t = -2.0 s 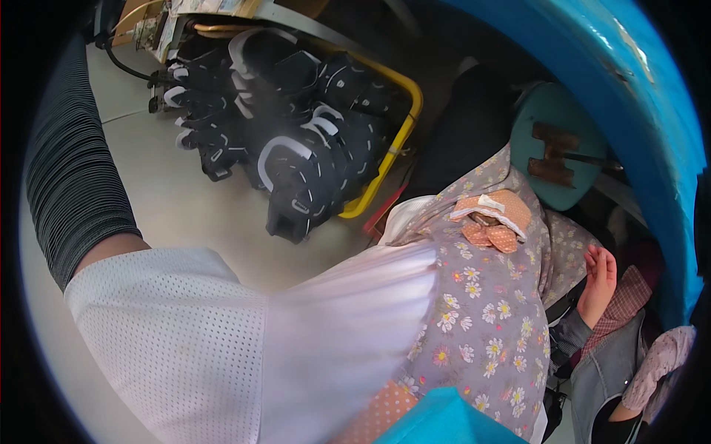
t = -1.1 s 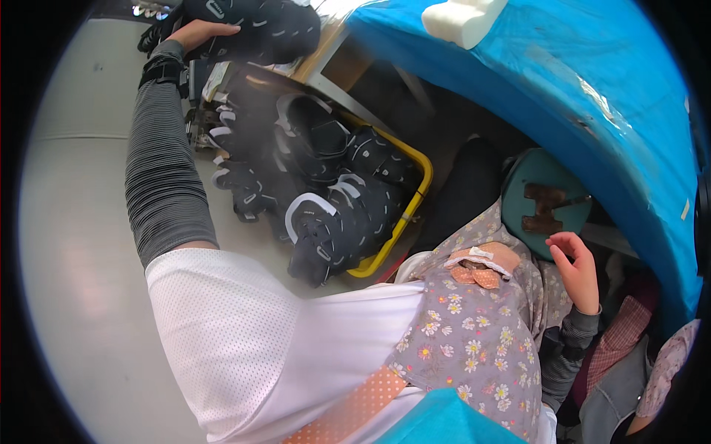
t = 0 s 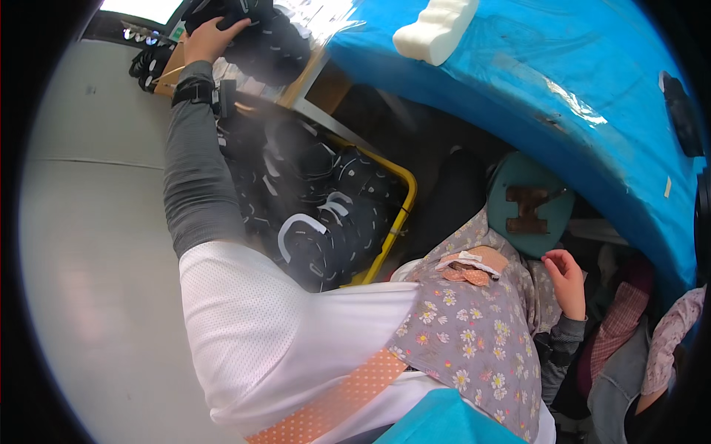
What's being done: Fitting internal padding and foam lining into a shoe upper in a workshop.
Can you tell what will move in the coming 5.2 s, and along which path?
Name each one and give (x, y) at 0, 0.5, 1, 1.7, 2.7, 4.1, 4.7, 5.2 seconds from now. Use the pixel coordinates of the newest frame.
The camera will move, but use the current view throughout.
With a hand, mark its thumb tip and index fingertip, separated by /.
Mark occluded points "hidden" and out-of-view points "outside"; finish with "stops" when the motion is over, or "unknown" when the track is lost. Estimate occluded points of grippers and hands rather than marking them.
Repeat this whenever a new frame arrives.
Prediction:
black shoe upper: (230, 16) (217, 10) (243, 9) (248, 7) (215, 22) (222, 19) (215, 7) (215, 7)
stack of white foam strips: (437, 31) (437, 31) (437, 31) (437, 31) (437, 31) (437, 31) (427, 15) (540, 89)
left hand: (244, 25)/(217, 13) outside/(197, 1) outside outside (213, 17)/(213, 11) (221, 22)/(209, 18) (431, 63)/(435, 25) (523, 183)/(549, 154)
right hand: (549, 259)/(548, 254) (540, 255)/(541, 251) (534, 261)/(537, 257) (542, 270)/(545, 267) (544, 286)/(549, 282) (538, 278)/(541, 275) (550, 261)/(551, 257) (527, 191)/(566, 156)

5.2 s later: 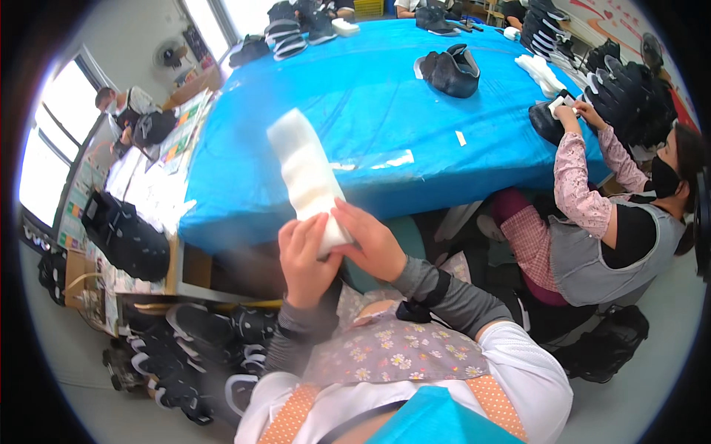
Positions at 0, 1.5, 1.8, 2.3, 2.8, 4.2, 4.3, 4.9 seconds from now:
stack of white foam strips: (309, 180) (379, 198) (345, 187) (226, 166) (221, 179) stops
wavy white foam strip: (309, 178) (457, 177) (480, 152) (447, 163) (465, 155) (386, 237) (385, 232) (426, 240)
black shoe upper with grey trim: (449, 71) (449, 71) (449, 71) (449, 71) (439, 70) (366, 147) (357, 147) (357, 153)
left hand: (333, 243)/(327, 215) (340, 248)/(342, 223) (323, 243)/(320, 219) (230, 187)/(212, 182) (319, 166)/(307, 157) (349, 188)/(309, 162) (345, 188)/(304, 163) (337, 184)/(300, 165)
right hand: (338, 246)/(337, 206) (512, 157)/(510, 155) (538, 170)/(537, 167) (519, 155)/(515, 152) (449, 81)/(459, 72) (337, 168)/(333, 160) (343, 160)/(339, 155) (482, 155)/(471, 158)

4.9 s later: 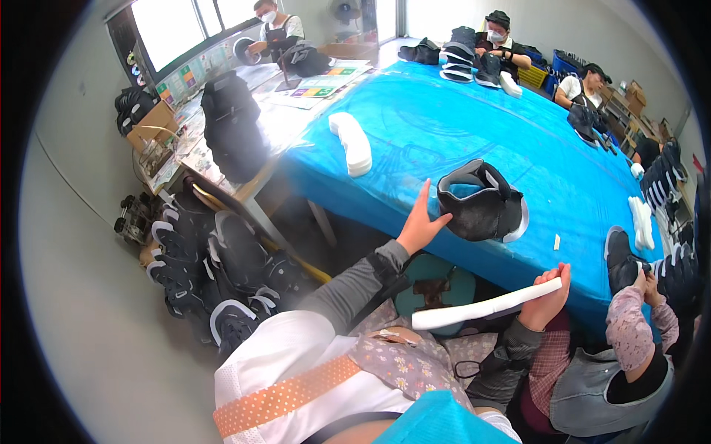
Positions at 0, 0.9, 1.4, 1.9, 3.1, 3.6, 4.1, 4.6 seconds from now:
wavy white foam strip: (487, 305) (457, 244) (477, 239) (464, 242) (515, 252) (531, 241) (435, 198) (475, 226)
black shoe upper with grey trim: (481, 202) (489, 201) (489, 201) (489, 201) (489, 201) (465, 218) (476, 237) (466, 225)
left hand: (449, 215)/(431, 179) (395, 198)/(399, 189) (434, 246)/(440, 200) (453, 269)/(462, 223) (443, 188)/(426, 176) (441, 199)/(437, 173) (442, 216)/(445, 199) (442, 230)/(441, 186)
right hand: (569, 267)/(560, 264) (522, 263)/(519, 248) (503, 264)/(511, 237) (457, 274)/(486, 230) (525, 270)/(539, 252) (559, 261)/(562, 239) (455, 197)/(458, 187) (491, 243)/(500, 219)

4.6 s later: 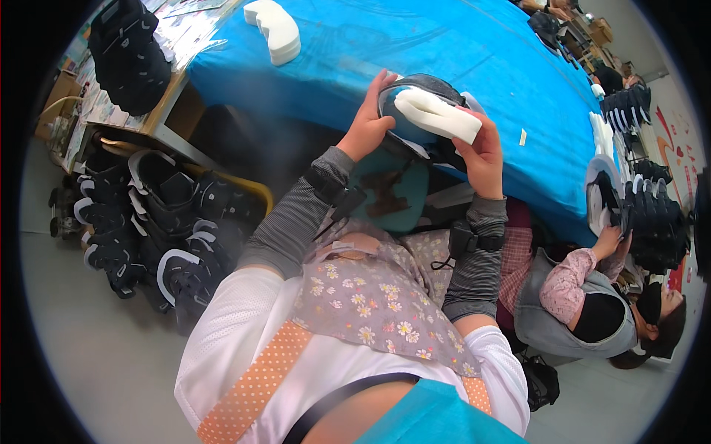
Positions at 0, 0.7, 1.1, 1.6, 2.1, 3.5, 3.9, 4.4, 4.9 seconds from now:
wavy white foam strip: (435, 114) (418, 118) (414, 116) (409, 115) (400, 110) (409, 117) (418, 112) (414, 106) (407, 93)
black shoe upper with grey trim: (428, 113) (430, 113) (428, 113) (437, 112) (455, 120) (483, 136) (479, 141) (481, 148) (457, 143)
left hand: (391, 118)/(387, 67) (389, 124)/(385, 66) (395, 123)/(383, 67) (397, 101)/(393, 79) (386, 92)/(384, 77) (405, 103)/(430, 90) (412, 100)/(429, 93) (395, 112)/(411, 95) (369, 101)/(385, 95)
right hand: (456, 135)/(468, 108) (437, 136)/(446, 118) (434, 132)/(442, 113) (431, 129)/(436, 111) (418, 130)/(435, 114) (421, 129)/(434, 116) (424, 126)/(438, 120) (425, 124)/(439, 117) (421, 118)/(433, 106)

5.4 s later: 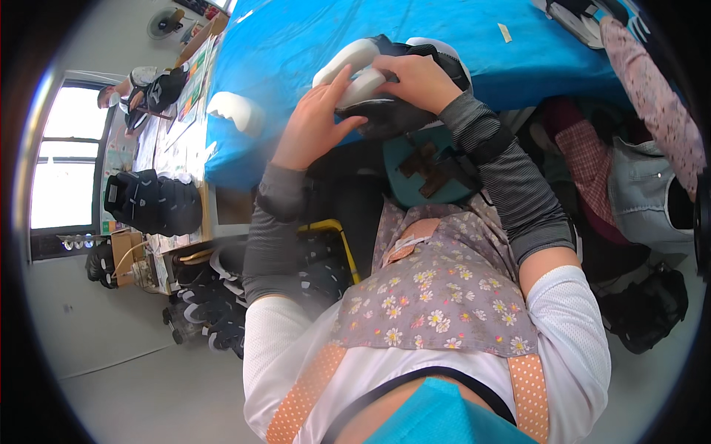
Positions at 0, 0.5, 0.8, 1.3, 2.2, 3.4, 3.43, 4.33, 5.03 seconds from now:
wavy white foam strip: (351, 72) (349, 76) (352, 76) (352, 74) (350, 80) (344, 85) (343, 87) (269, 179) (255, 108)
black shoe upper with grey trim: (402, 87) (403, 88) (404, 86) (403, 86) (404, 90) (405, 89) (405, 87) (360, 155) (334, 108)
left hand: (358, 113)/(358, 69) (357, 116)/(354, 92) (373, 117)/(373, 84) (376, 109)/(365, 67) (366, 109)/(360, 81) (390, 121)/(384, 109) (387, 121)/(381, 111) (307, 223)/(293, 195) (346, 155)/(330, 141)
right hand: (380, 86)/(377, 66) (387, 93)/(378, 75) (389, 95)/(385, 83) (372, 82)/(375, 74) (383, 93)/(382, 88) (441, 47)/(434, 50) (455, 43)/(447, 46) (424, 101)/(406, 104) (400, 145)/(406, 149)

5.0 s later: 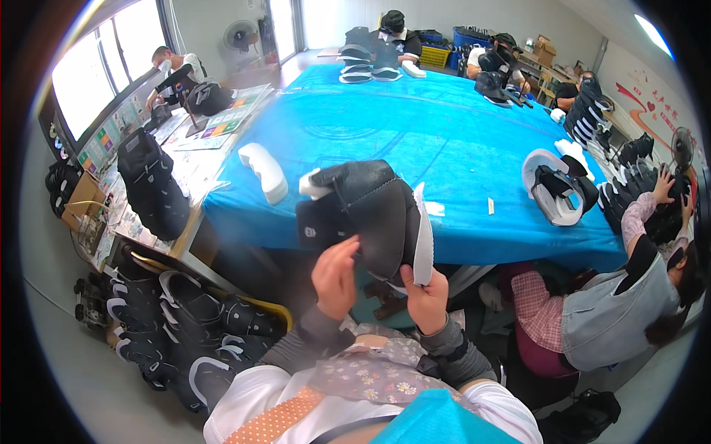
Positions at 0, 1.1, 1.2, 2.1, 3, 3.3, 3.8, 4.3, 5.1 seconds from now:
wavy white foam strip: (312, 184) (337, 196) (325, 204) hidden (390, 318) (408, 345) hidden hidden (435, 242)
black shoe upper with grey trim: (367, 220) (379, 233) (381, 237) (389, 267) (401, 275) (405, 293) (432, 260) (434, 276) (497, 252)
left hand: (357, 257)/(353, 241) (351, 237)/(350, 221) (326, 226)/(328, 227) (344, 242)/(336, 223) (249, 272)/(269, 291) (354, 268)/(366, 254) (322, 241)/(334, 249) (310, 246)/(340, 234) (369, 319)/(368, 257)
right hand: (402, 265)/(402, 270) (410, 258)/(409, 264) (420, 261)/(417, 265) (454, 292)/(456, 285) (528, 285)/(526, 266) (532, 286)/(525, 264) (527, 271)/(521, 258) (528, 271)/(524, 258) (513, 264)/(504, 253)

